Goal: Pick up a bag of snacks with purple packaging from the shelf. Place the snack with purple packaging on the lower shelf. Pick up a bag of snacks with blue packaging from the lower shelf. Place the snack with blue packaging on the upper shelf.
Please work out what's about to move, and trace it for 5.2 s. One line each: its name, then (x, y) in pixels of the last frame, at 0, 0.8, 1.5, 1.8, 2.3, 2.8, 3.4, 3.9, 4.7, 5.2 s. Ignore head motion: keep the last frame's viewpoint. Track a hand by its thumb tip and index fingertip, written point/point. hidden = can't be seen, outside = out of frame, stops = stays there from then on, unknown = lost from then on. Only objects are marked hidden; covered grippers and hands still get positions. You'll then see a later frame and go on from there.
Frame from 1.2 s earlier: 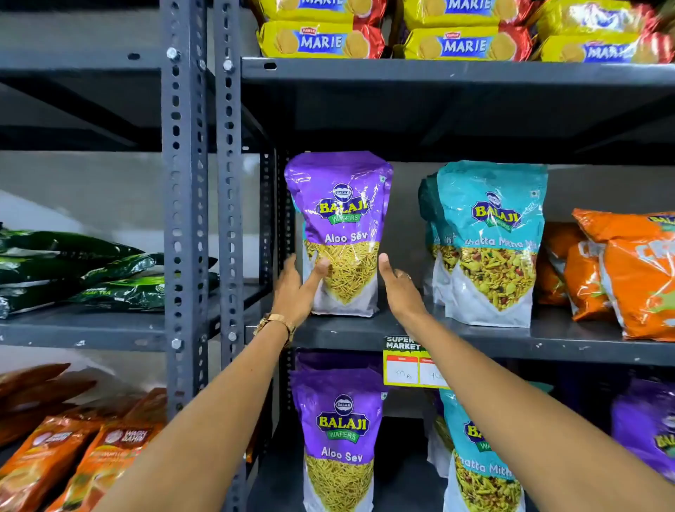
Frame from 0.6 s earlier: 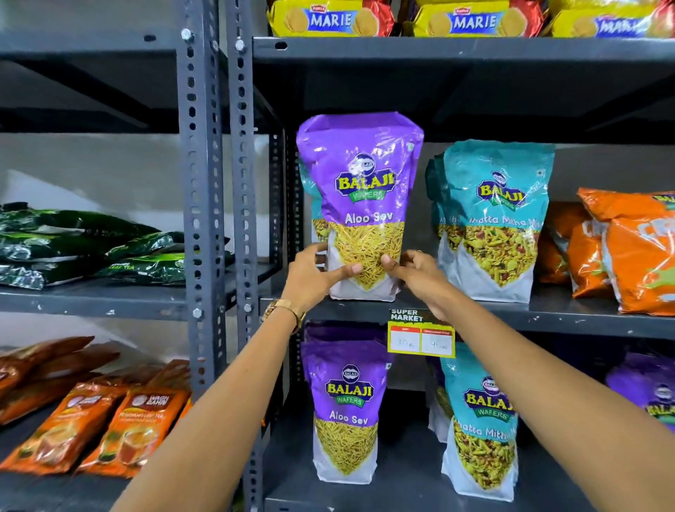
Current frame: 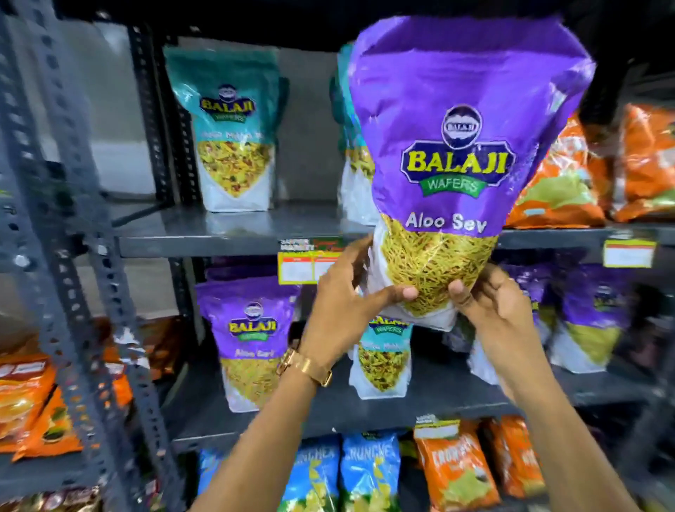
purple Balaji Aloo Sev bag: (448, 179) (493, 340) (462, 327) (466, 321) stops
teal Balaji Khatta Mitha bag: (383, 344) (383, 344) (383, 344) (381, 329) (385, 336) (421, 343) (302, 86) (217, 123) (228, 125) (225, 139)
left hand: (411, 295)/(385, 242) (469, 389)/(457, 351) (442, 371)/(427, 344) (402, 343)/(366, 342) (402, 367)/(378, 346) (418, 398)/(392, 348) (289, 160)/(273, 122) (199, 152)/(190, 135) (212, 151)/(198, 135) (273, 228)/(264, 197)
right hand: (449, 284)/(448, 262) (490, 390)/(494, 380) (464, 363)/(480, 362) (430, 362)/(431, 354) (406, 364)/(404, 353) (441, 398)/(442, 370) (318, 157)/(322, 157) (222, 145)/(240, 161) (233, 150)/(253, 158) (334, 224)/(334, 215)

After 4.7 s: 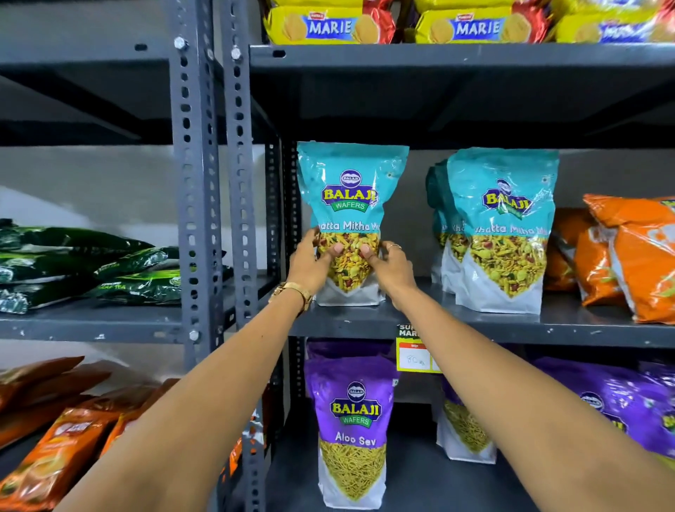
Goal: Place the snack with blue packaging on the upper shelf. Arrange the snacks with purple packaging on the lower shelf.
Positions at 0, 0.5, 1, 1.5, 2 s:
purple Balaji Aloo Sev bag: (601, 412) (601, 412) (594, 438) (581, 437) (500, 432)
left hand: (343, 245)/(329, 231) (413, 321)/(405, 293) (535, 448)/(524, 442) (598, 489)/(559, 464) (536, 479)/(489, 463)
right hand: (358, 243)/(369, 247) (467, 318)/(463, 308) (615, 467)/(649, 476) (605, 496)/(614, 477) (535, 490)/(532, 467)

